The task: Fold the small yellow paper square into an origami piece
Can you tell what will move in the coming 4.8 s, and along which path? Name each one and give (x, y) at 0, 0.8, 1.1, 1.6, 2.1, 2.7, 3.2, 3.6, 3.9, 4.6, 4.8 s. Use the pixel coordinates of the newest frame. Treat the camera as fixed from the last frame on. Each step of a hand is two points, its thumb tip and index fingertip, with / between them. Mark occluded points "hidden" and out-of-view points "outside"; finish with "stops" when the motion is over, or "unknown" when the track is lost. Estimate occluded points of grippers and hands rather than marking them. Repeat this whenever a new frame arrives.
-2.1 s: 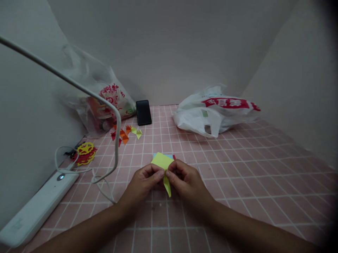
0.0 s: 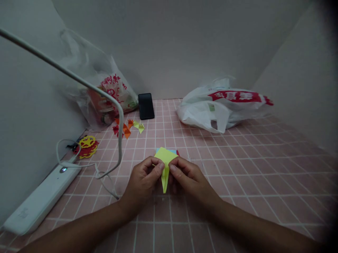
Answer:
right hand: (169, 165)/(170, 175) (168, 165)/(170, 173) (170, 161)/(172, 172) (165, 168)/(171, 171) (166, 171)/(172, 175) (167, 173)/(174, 178) (168, 169)/(174, 177) (168, 168)/(172, 174) (168, 168)/(172, 174) (168, 168)/(173, 175) (169, 165)/(171, 174)

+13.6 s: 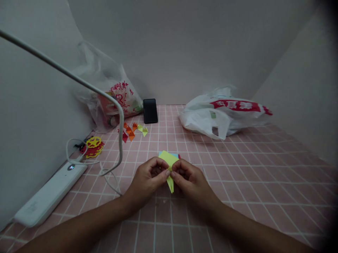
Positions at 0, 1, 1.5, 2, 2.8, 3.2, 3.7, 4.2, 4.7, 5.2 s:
left hand: (171, 172)/(169, 170) (169, 169)/(166, 166) (172, 178)/(175, 168) (167, 166)/(167, 164) (169, 167)/(163, 158) (168, 168)/(167, 164) (172, 173)/(170, 168) (166, 174)/(170, 176) (169, 168)/(167, 164) (170, 168)/(167, 170)
right hand: (169, 171)/(173, 175) (172, 169)/(176, 172) (176, 165)/(181, 169) (172, 168)/(176, 171) (171, 169)/(172, 169) (172, 171)/(171, 173) (175, 173)/(171, 172) (172, 166)/(176, 172) (169, 171)/(174, 175) (170, 170)/(175, 173)

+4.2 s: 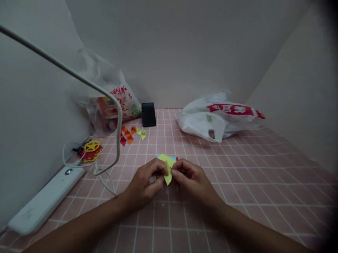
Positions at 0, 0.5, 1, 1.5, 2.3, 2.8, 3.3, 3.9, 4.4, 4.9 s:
left hand: (164, 177)/(167, 179) (167, 171)/(164, 167) (168, 171)/(165, 173) (169, 171)/(163, 174) (170, 173)/(164, 176) stops
right hand: (170, 170)/(173, 175) (167, 174)/(172, 178) (167, 173)/(173, 176) (168, 173)/(172, 177) (167, 172)/(172, 179) (168, 174)/(173, 181) (168, 172)/(172, 178) (168, 173)/(172, 180) stops

